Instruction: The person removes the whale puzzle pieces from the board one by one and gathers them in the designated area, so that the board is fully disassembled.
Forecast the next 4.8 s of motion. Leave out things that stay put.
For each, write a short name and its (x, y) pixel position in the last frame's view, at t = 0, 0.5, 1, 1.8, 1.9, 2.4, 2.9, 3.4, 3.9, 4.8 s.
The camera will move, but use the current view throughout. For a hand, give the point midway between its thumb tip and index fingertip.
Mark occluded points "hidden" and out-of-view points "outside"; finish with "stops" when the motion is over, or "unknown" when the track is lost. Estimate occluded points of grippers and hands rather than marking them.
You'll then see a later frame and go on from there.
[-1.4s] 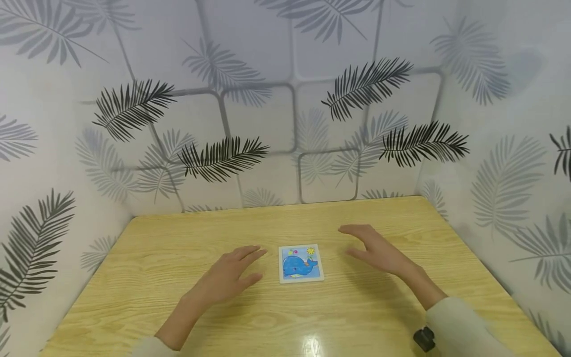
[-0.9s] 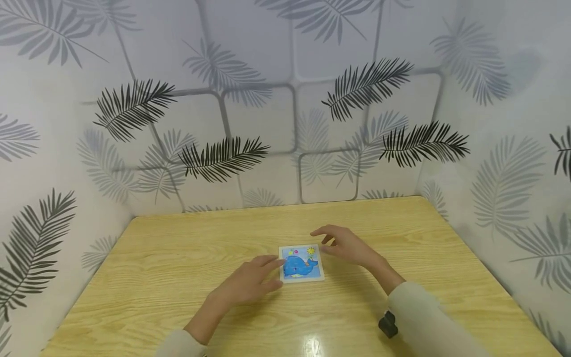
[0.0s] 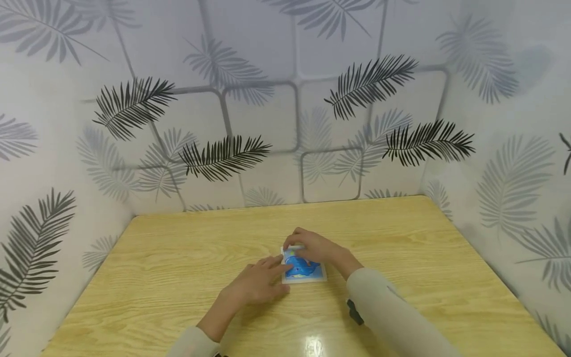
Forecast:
light blue corner puzzle piece: (290, 253) (290, 253) (290, 253) (290, 252) (291, 253) (291, 252) (291, 250) (291, 250) (310, 242) (342, 248)
right hand: (292, 245) (291, 244) (290, 246) (292, 246) (292, 247) (287, 250) (291, 247) (290, 248) (308, 236) (341, 243)

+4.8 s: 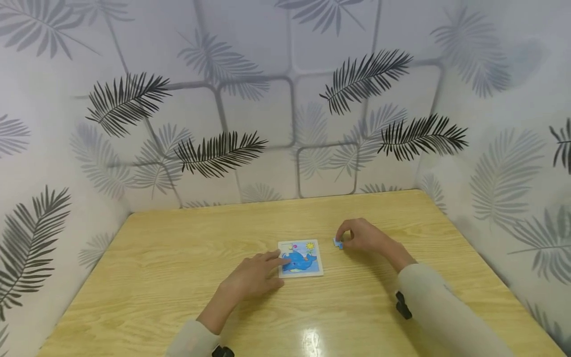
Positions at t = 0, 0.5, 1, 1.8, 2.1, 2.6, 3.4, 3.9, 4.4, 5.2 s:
puzzle piece with pink spot: (298, 247) (298, 247) (298, 247) (299, 245) (299, 245) (300, 245) (301, 241) (321, 236) (350, 236) (357, 241)
right hand: (337, 238) (328, 233) (300, 239) (297, 243) (296, 243) (297, 243) (299, 239) (320, 233) (347, 232) (354, 237)

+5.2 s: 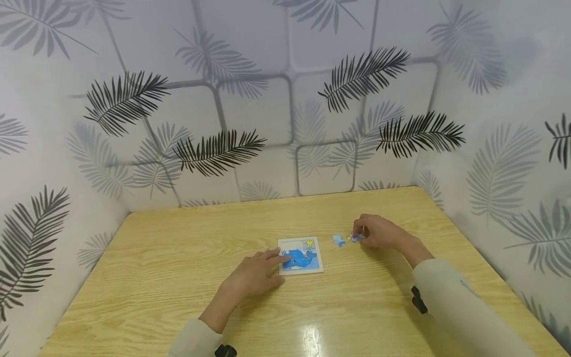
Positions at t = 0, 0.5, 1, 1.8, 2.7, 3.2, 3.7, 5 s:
puzzle piece with yellow sun: (310, 244) (310, 244) (310, 244) (313, 241) (340, 235) (364, 231) (375, 236) hidden
right hand: (353, 234) (326, 232) (307, 242) (309, 238) (338, 229) (362, 226) (371, 230) (326, 230)

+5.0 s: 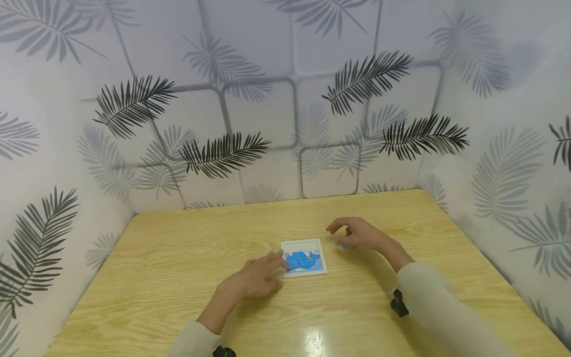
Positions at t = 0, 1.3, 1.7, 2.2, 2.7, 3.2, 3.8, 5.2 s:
blue whale head puzzle piece: (293, 257) (292, 256) (292, 256) (296, 251) (319, 241) (344, 247) (348, 258) hidden
right hand: (330, 231) (291, 251) (291, 252) (297, 244) (319, 237) (341, 242) (347, 253) (301, 250)

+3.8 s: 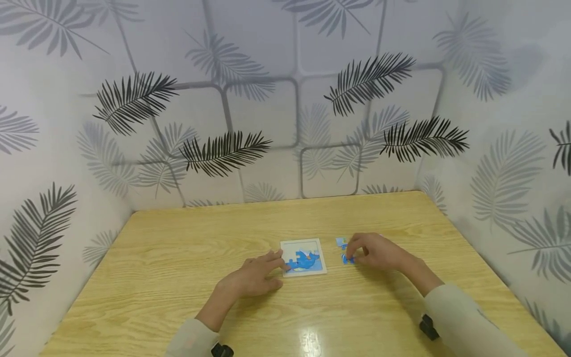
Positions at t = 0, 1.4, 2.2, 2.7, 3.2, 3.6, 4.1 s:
blue whale body puzzle piece: (303, 257) (303, 257) (303, 254) (317, 247) (343, 245) (359, 250) (368, 257)
right hand: (346, 253) (301, 250) (302, 248) (317, 241) (341, 239) (356, 242) (364, 251)

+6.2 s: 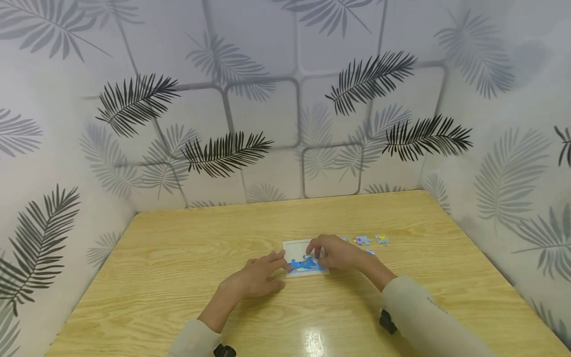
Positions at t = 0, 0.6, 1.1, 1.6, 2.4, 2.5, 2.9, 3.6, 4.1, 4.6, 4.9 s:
blue whale tail puzzle piece: (315, 256) (312, 255) (342, 244) (377, 245) (388, 256) stops
left hand: (289, 269) (289, 269) (289, 268) (290, 264) stops
right hand: (313, 251) (310, 252) (338, 240) (372, 241) (381, 247) (375, 243) (332, 240) (296, 259) (295, 258) (295, 261) (299, 256)

